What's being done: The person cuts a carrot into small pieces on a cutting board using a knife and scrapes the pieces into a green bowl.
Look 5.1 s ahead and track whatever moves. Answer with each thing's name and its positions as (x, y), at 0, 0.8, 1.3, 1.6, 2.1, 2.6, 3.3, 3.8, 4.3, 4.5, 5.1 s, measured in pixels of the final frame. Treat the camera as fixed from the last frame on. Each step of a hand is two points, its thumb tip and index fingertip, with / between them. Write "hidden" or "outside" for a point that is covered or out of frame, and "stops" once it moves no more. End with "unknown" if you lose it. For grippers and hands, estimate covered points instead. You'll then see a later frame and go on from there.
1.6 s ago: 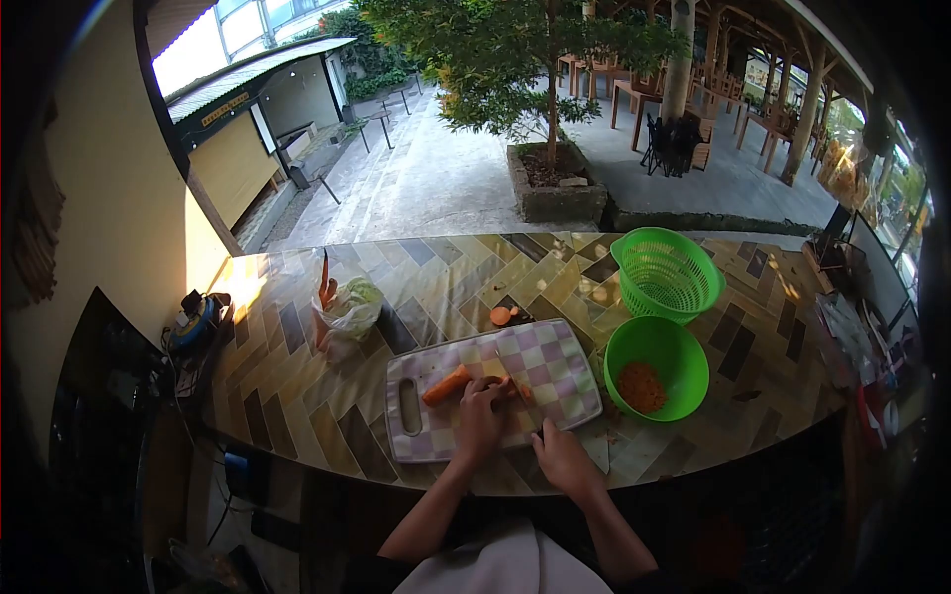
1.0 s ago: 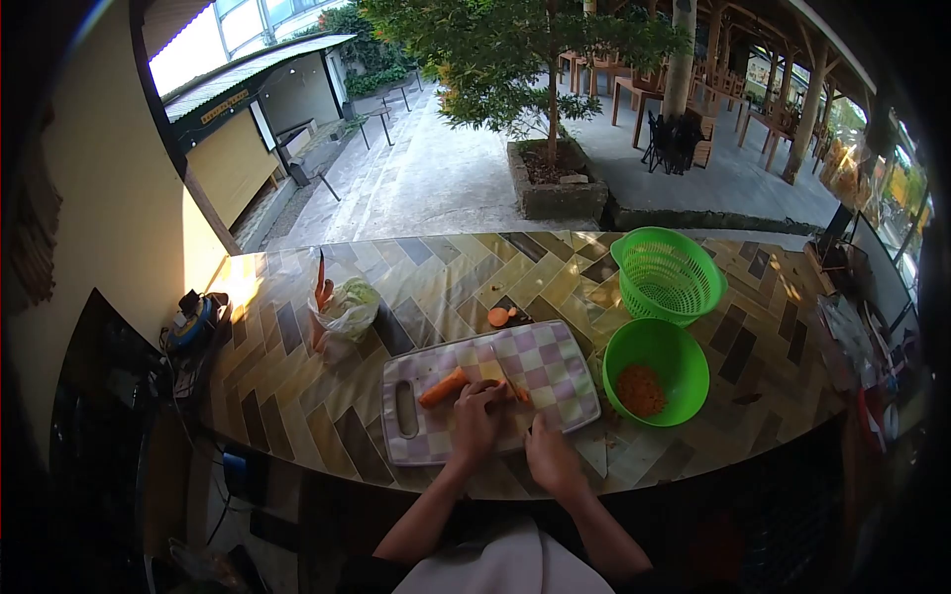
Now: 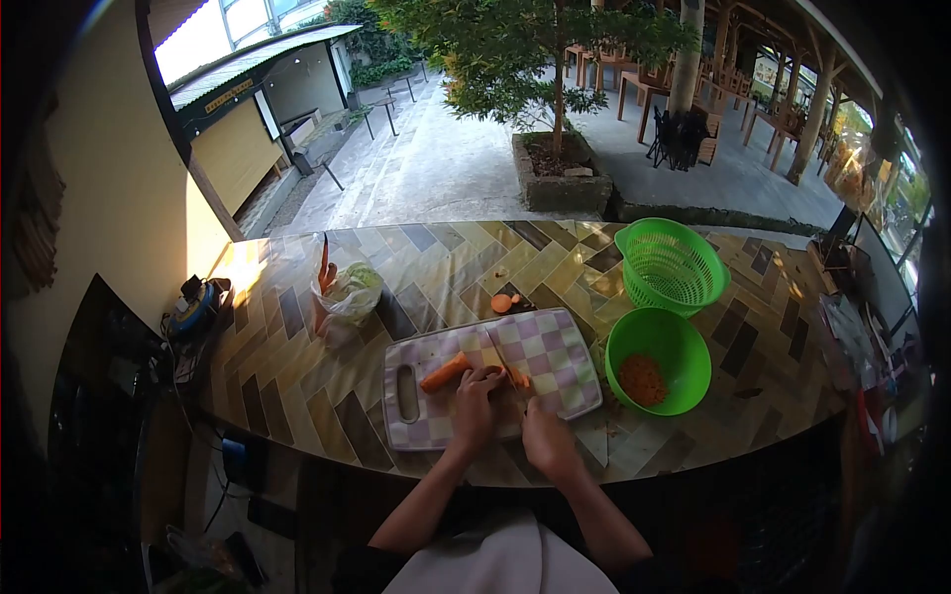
kitchen knife with black handle: (514, 383) (519, 395) (520, 391) (522, 387) (520, 394) (516, 386) (513, 390) (524, 398) (530, 395) (528, 400) (523, 407)
right hand: (523, 417)/(536, 415) (525, 423)/(540, 424) (527, 417)/(537, 418) (530, 421)/(544, 423) (523, 420)/(536, 422) (523, 422)/(537, 420) (519, 417)/(530, 415) (532, 425)/(543, 422) (541, 438)/(552, 417) (545, 439)/(553, 426) (536, 448)/(550, 452)

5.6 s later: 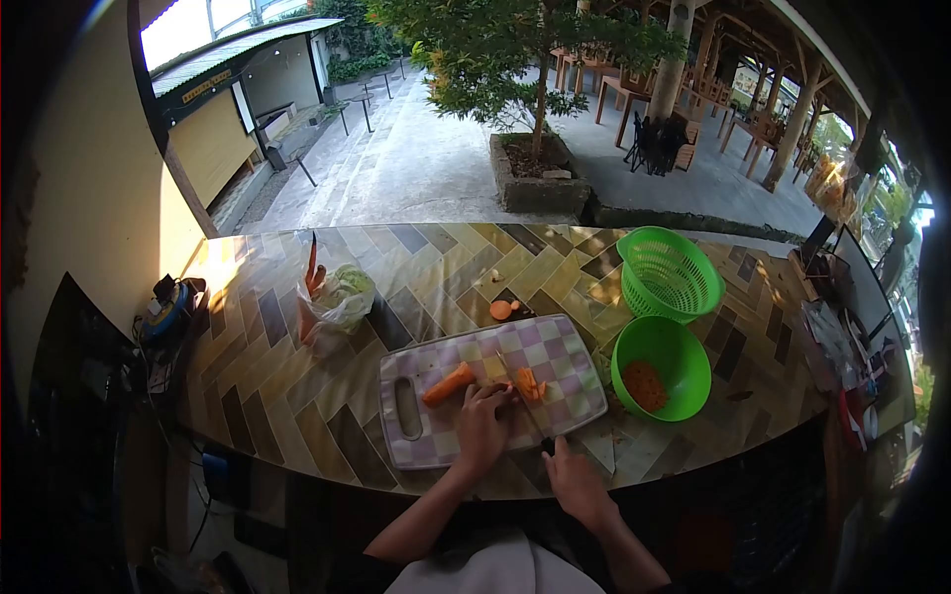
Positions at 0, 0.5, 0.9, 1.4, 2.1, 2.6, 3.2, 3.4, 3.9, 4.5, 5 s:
kitchen knife with black handle: (530, 414) (532, 407) (528, 413) (524, 404) (523, 407) (527, 401) (525, 410) (524, 409) (519, 399) (517, 410) (519, 401)
right hand: (543, 455)/(556, 455) (545, 449)/(558, 447) (540, 453)/(553, 451) (535, 442)/(549, 440) (535, 445)/(547, 446) (538, 434)/(549, 434) (535, 447)/(549, 450) (535, 445)/(548, 444) (531, 433)/(542, 432) stops

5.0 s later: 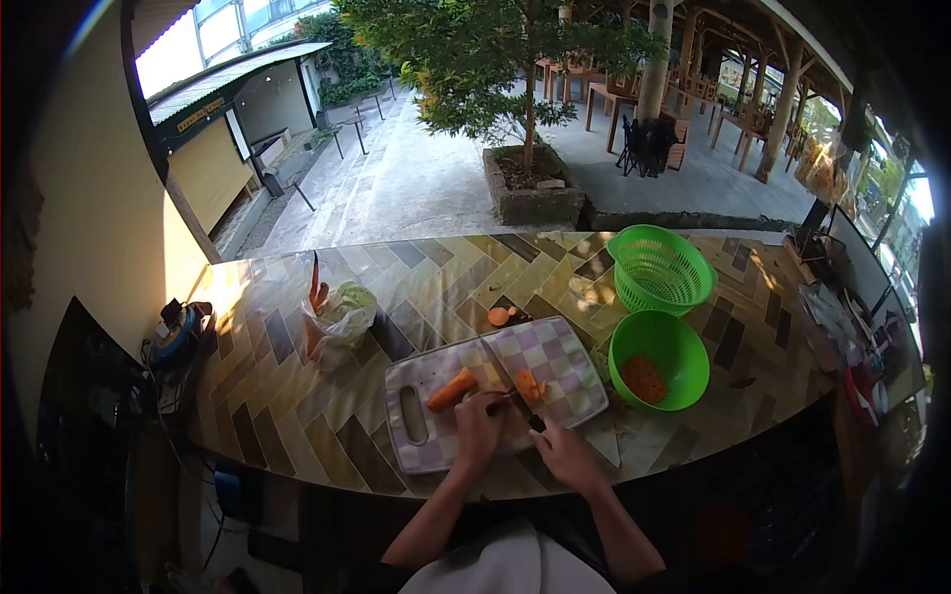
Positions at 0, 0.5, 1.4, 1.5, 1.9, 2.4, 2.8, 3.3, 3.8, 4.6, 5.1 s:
kitchen knife with black handle: (520, 401) (513, 406) (541, 419) (540, 422) (542, 424) (554, 411) (544, 415) stops
bunch of carrot sticks: hidden hidden hidden (527, 396) (532, 391) (512, 399) (503, 397) (492, 401) (502, 401) stops
left hand: (505, 404)/(507, 394) (505, 406)/(505, 395) (522, 401)/(539, 377) (526, 416)/(543, 396) (529, 390)/(537, 379) (505, 414)/(514, 403) (498, 400)/(504, 388) (490, 399)/(494, 395) (497, 396)/(502, 390) (496, 416)/(504, 407) (502, 416)/(504, 407)
right hand: (531, 432)/(545, 436) (522, 436)/(536, 437) (564, 453)/(576, 434) (564, 457)/(575, 437) (568, 462)/(579, 444) (566, 454)/(578, 447) (559, 455)/(569, 449) (558, 454)/(564, 452) (558, 453)/(563, 449) (559, 454)/(567, 458) (563, 456)/(570, 466)

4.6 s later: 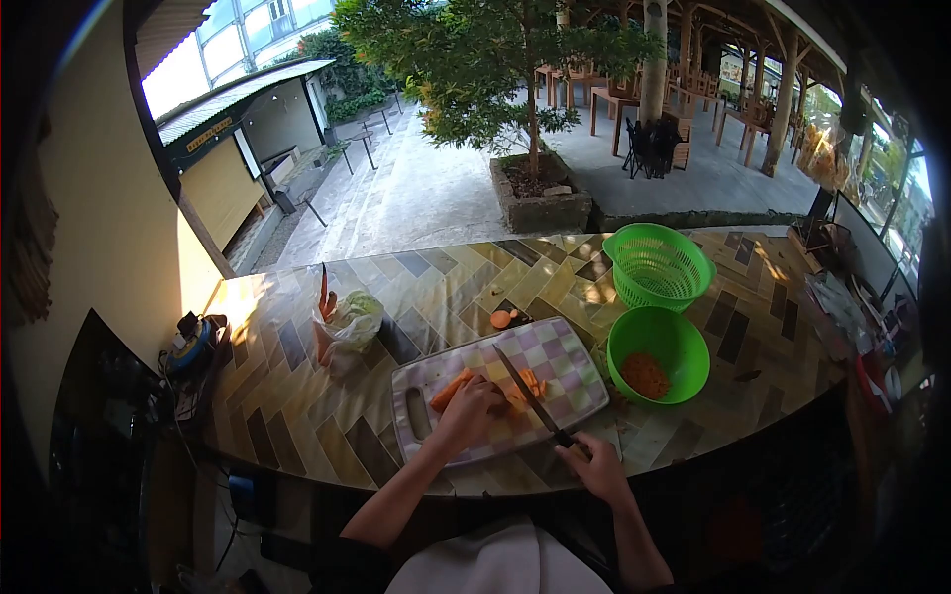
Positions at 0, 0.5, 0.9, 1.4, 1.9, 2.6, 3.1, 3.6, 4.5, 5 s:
kitchen knife with black handle: (541, 411) (546, 414) (526, 448) stops
bunch of carrot sticks: (499, 404) (500, 405) (465, 412) (469, 415) stops
left hand: (497, 414)/(505, 405) (502, 413)/(504, 405) (461, 420)/(461, 407) (468, 421)/(470, 412) (475, 418)/(474, 409) (474, 419)/(474, 407) (471, 422)/(475, 412) (467, 422)/(470, 411) (464, 423)/(469, 411) (472, 433)/(474, 418)
right hand: (558, 449)/(567, 454) (562, 451)/(570, 461) (565, 482)/(581, 487) (562, 478)/(579, 480) (563, 480)/(580, 483) (563, 486)/(579, 484) (559, 485)/(574, 480) stops

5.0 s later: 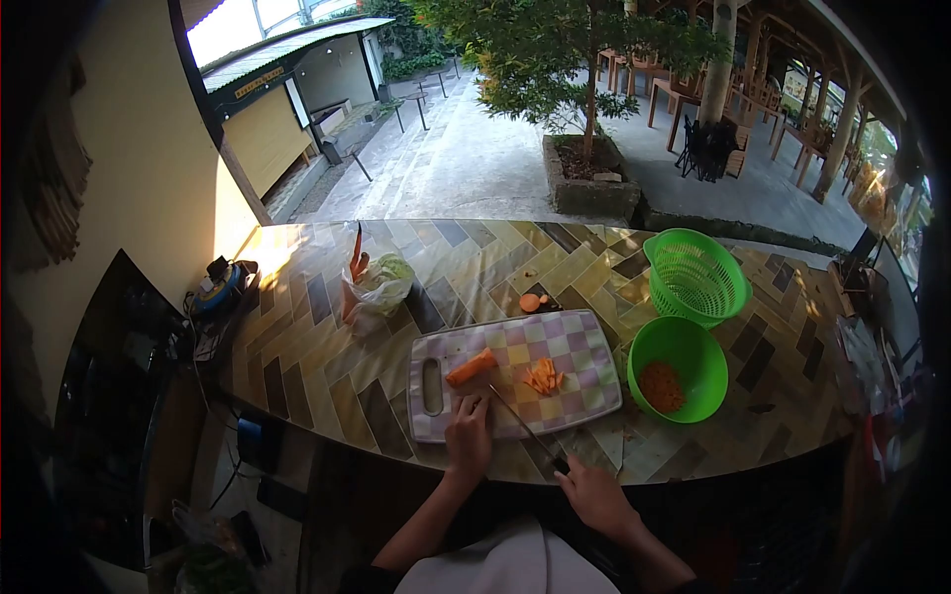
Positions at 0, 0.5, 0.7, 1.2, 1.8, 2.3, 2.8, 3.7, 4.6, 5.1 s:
kitchen knife with black handle: (533, 437) (533, 442) (527, 437) (534, 444) (534, 443) (525, 437) (567, 429) (604, 424) (593, 421) (536, 430)
bunch of carrot sticks: hidden hidden hidden hidden hidden hidden hidden (532, 375) (519, 375) (474, 410)
left hand: (481, 414)/(486, 399) (477, 411)/(482, 395) (478, 411)/(483, 398) (476, 407)/(476, 398) (476, 406)/(473, 397) (475, 408)/(472, 399) (494, 386)/(485, 376) (523, 382)/(536, 372) (523, 387)/(521, 376) (473, 415)/(467, 407)
right hand: (556, 475)/(571, 472) (562, 482)/(578, 478) (553, 477)/(570, 473) (562, 482)/(576, 476) (563, 480)/(574, 473) (548, 474)/(564, 469) (602, 477)/(616, 463) (625, 470)/(639, 464) (611, 466)/(623, 464) (564, 465)/(578, 468)

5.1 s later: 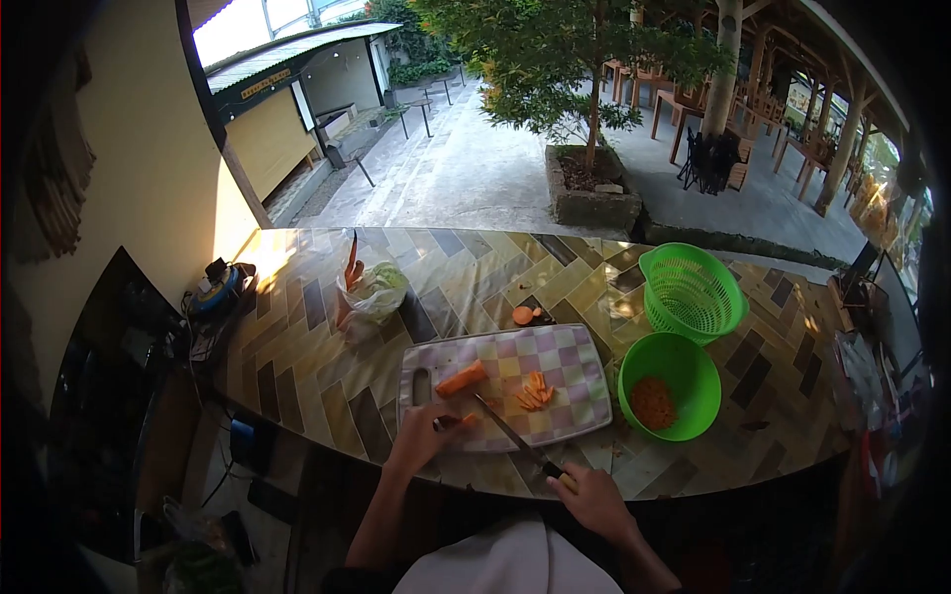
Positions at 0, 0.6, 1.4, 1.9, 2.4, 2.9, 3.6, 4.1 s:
right hand: (549, 480)/(564, 483) (551, 488)/(567, 489) (546, 493)/(561, 494) (539, 497)/(555, 495) (542, 496)/(557, 493) (539, 485)/(554, 483) (542, 492)/(558, 487) (546, 491)/(562, 492)

